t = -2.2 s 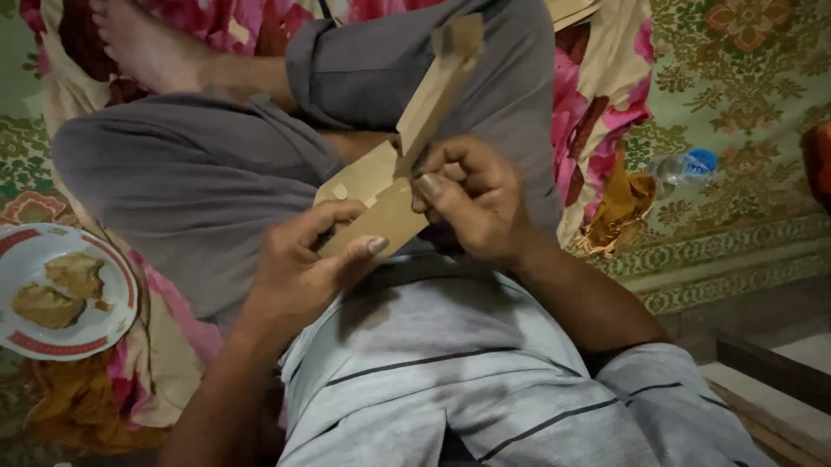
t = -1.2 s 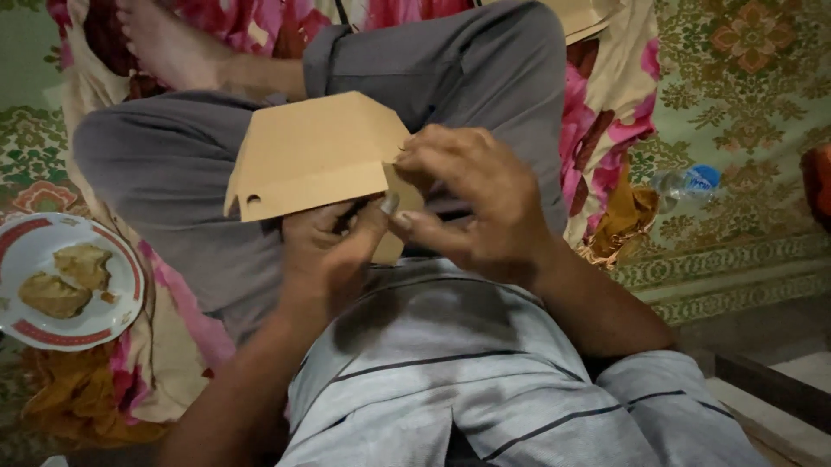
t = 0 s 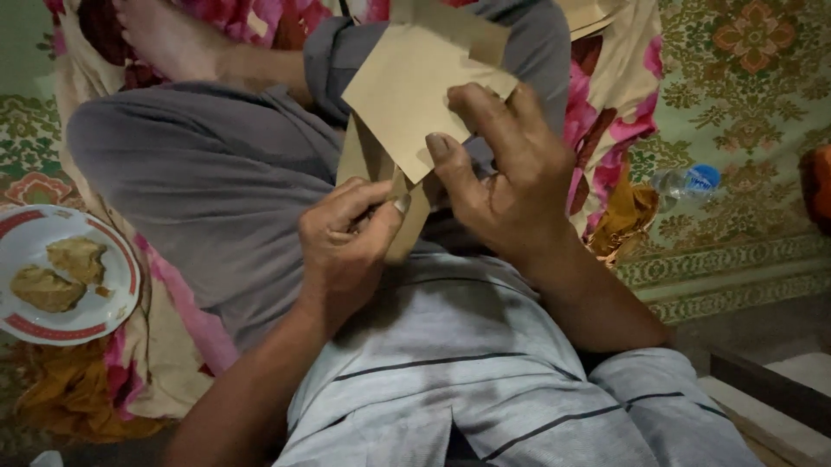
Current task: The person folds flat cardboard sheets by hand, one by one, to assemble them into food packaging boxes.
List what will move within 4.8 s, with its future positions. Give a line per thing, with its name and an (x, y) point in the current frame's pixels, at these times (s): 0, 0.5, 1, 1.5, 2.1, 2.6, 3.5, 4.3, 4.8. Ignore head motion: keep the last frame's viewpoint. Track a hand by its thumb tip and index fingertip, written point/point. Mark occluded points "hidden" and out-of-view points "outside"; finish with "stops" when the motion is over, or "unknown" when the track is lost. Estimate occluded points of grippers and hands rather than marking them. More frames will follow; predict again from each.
brown cardboard food box: (405, 130) (375, 160) (367, 149) (366, 142) (342, 135) (356, 129) (342, 154) (339, 157) (328, 158)
left hand: (393, 208)/(402, 194) (367, 185)/(380, 177) (324, 168)/(370, 164) (309, 161)/(380, 168) (356, 157)/(371, 175) (396, 160)/(414, 174) (396, 158)/(399, 176) (389, 164)/(401, 182) (378, 172)/(386, 170)
right hand: (439, 135)/(453, 93) (432, 159)/(458, 101) (394, 204)/(393, 166) (373, 208)/(403, 152) (402, 205)/(410, 149) (433, 167)/(440, 137) (442, 152)/(443, 148) (439, 155)/(441, 156) (428, 167)/(430, 166)

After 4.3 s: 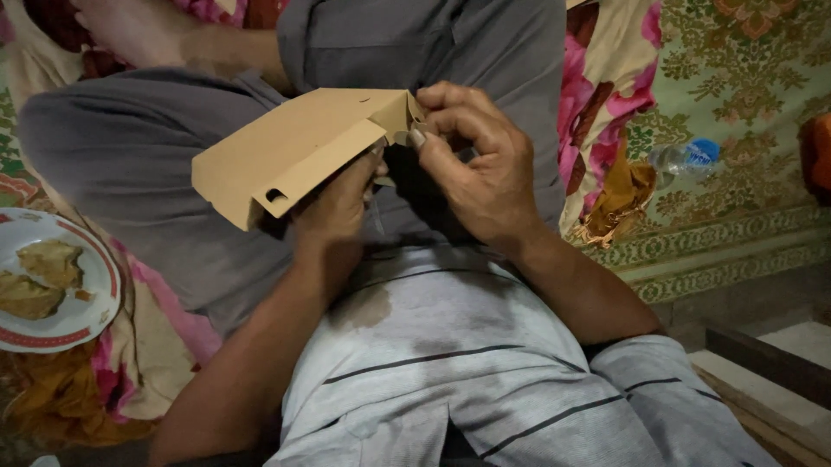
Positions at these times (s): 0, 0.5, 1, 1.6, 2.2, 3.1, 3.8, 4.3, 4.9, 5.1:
brown cardboard food box: (314, 145) (303, 147) (296, 148) (289, 143) (292, 151) (287, 154) (285, 149) (288, 148) (304, 129) (305, 125)
left hand: (370, 151)/(384, 169) (359, 159)/(367, 157) (359, 171)/(364, 161) (356, 178)/(364, 178) (355, 181)/(338, 161) (352, 187)/(320, 145) (355, 184)/(337, 161) (343, 175)/(335, 160) (349, 162)/(343, 142) (352, 160)/(356, 149)
right hand: (420, 140)/(422, 141) (409, 153)/(411, 152) (400, 166)/(391, 151) (385, 171)/(381, 150) (382, 160)/(385, 107) (370, 152)/(364, 121) (372, 144)/(369, 118) (381, 146)/(377, 109) (398, 161)/(408, 106) (393, 173)/(399, 124)

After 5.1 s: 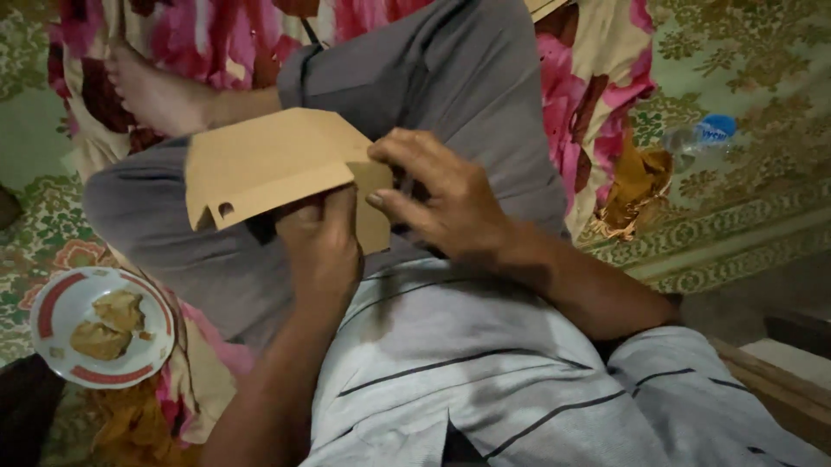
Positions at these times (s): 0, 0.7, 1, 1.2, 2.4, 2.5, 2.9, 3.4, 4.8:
brown cardboard food box: (296, 165) (307, 182) (307, 183) (307, 185) (371, 167) (403, 160) (367, 172) (342, 172) (345, 183)
left hand: (343, 189)/(348, 178) (363, 211)/(346, 196) (359, 215)/(358, 196) (364, 209)/(349, 197) (325, 176)/(318, 158) (326, 175)/(318, 159) (294, 206)/(265, 177) (356, 218)/(287, 183) (274, 232)/(269, 207)
right hand: (379, 196)/(376, 152) (375, 195)/(353, 167) (374, 195)/(354, 172) (376, 201)/(354, 170) (449, 178)/(424, 171) (436, 195)/(420, 183) (393, 217)/(385, 211) (370, 217)/(352, 200) (380, 218)/(366, 212)

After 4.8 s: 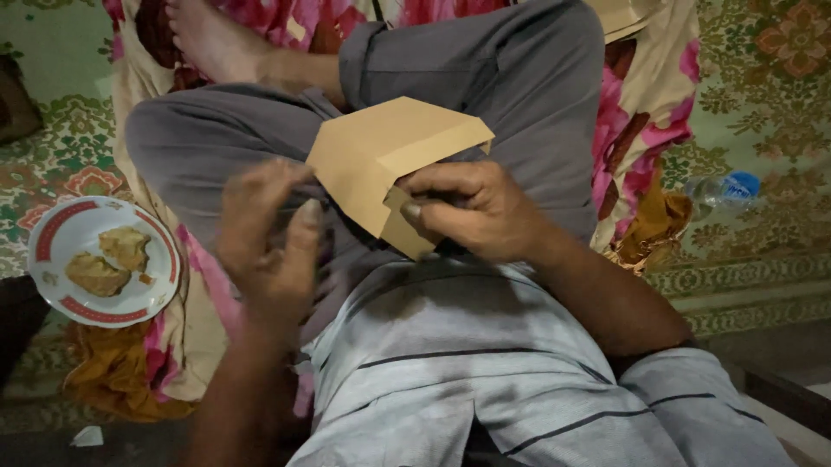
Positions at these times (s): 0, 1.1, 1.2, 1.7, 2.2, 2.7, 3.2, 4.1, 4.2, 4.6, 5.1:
brown cardboard food box: (390, 166) (385, 168) (386, 166) (387, 194) (414, 222) (390, 219) (388, 147) (429, 169) (431, 169) (432, 178) (435, 175)
left hand: (315, 201)/(313, 176) (370, 251)/(385, 200) (363, 249)/(383, 195) (324, 216)/(303, 129) (381, 230)/(394, 215) (364, 226)/(367, 229) (369, 184)/(378, 186) (439, 225)/(445, 217) (438, 234)/(441, 221) (424, 234)/(437, 211) (428, 224)/(445, 195)
right hand: (416, 207)/(404, 199) (412, 233)/(397, 225) (410, 224)/(397, 221) (417, 197)/(397, 189) (402, 202)/(420, 195) (392, 192)/(374, 164) (417, 194)/(410, 157) (455, 214)/(410, 181) (467, 213)/(414, 175) (495, 220)/(468, 187) (463, 198)/(467, 185)

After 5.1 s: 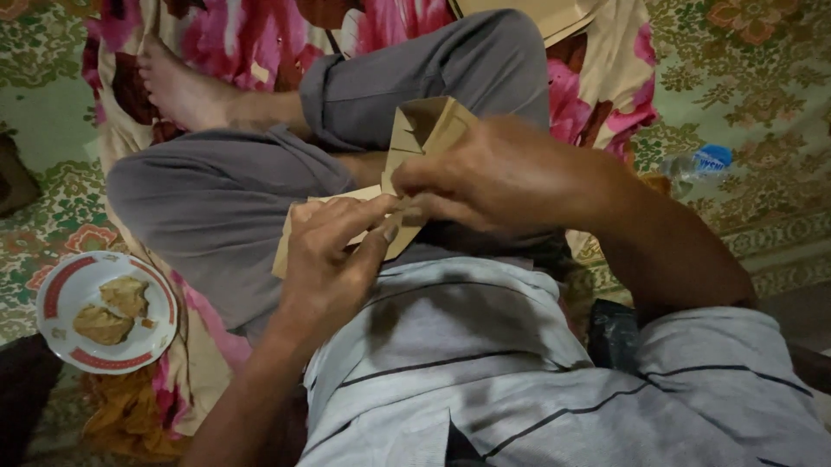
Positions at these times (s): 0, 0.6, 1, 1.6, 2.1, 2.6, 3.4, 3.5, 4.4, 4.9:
brown cardboard food box: (387, 188) (386, 181) (374, 186) (372, 161) (364, 155) (321, 178) (335, 178) (337, 180) (380, 186) (384, 191)
left hand: (389, 235)/(400, 205) (392, 235)/(390, 197) (388, 265)/(392, 234) (377, 230)/(368, 221) (354, 220)/(366, 223) (352, 234)/(354, 240) (392, 247)/(377, 225) (378, 229)/(371, 222) (397, 238)/(388, 233) (394, 253)/(380, 232)
right hand: (417, 206)/(419, 193) (428, 214)/(406, 210) (420, 209)/(396, 185) (424, 204)/(421, 150) (393, 183)/(406, 110) (384, 189)/(390, 138) (388, 215)/(390, 152) (389, 217)/(390, 155) (384, 190)/(392, 108) (411, 140)/(429, 111)

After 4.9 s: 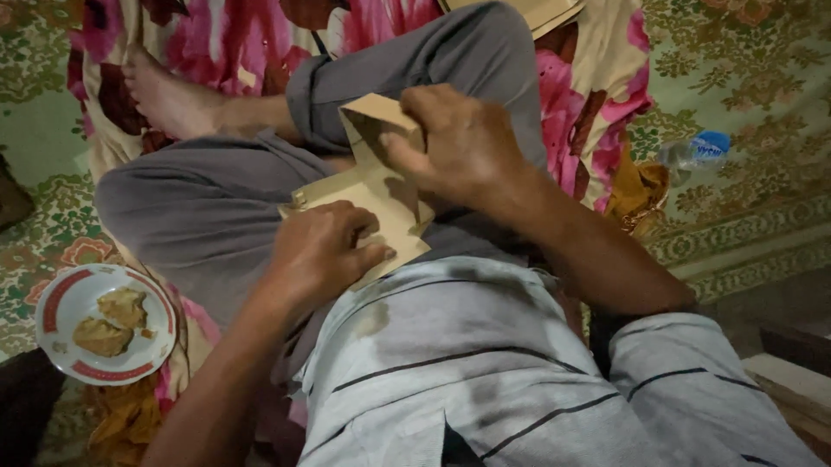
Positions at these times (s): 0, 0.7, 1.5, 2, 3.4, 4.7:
brown cardboard food box: (370, 192) (371, 173) (376, 170) (378, 158) (370, 184) (346, 166)
left hand: (384, 253)/(369, 232) (409, 228)/(410, 213) (390, 221)/(396, 222) (398, 192)/(413, 188) (385, 206)/(384, 222) (223, 199)/(195, 169)
right hand: (394, 140)/(411, 108) (420, 119)/(433, 106) (388, 192)/(422, 169) (417, 170)/(429, 162) (419, 157)/(381, 137) (396, 195)/(390, 191)

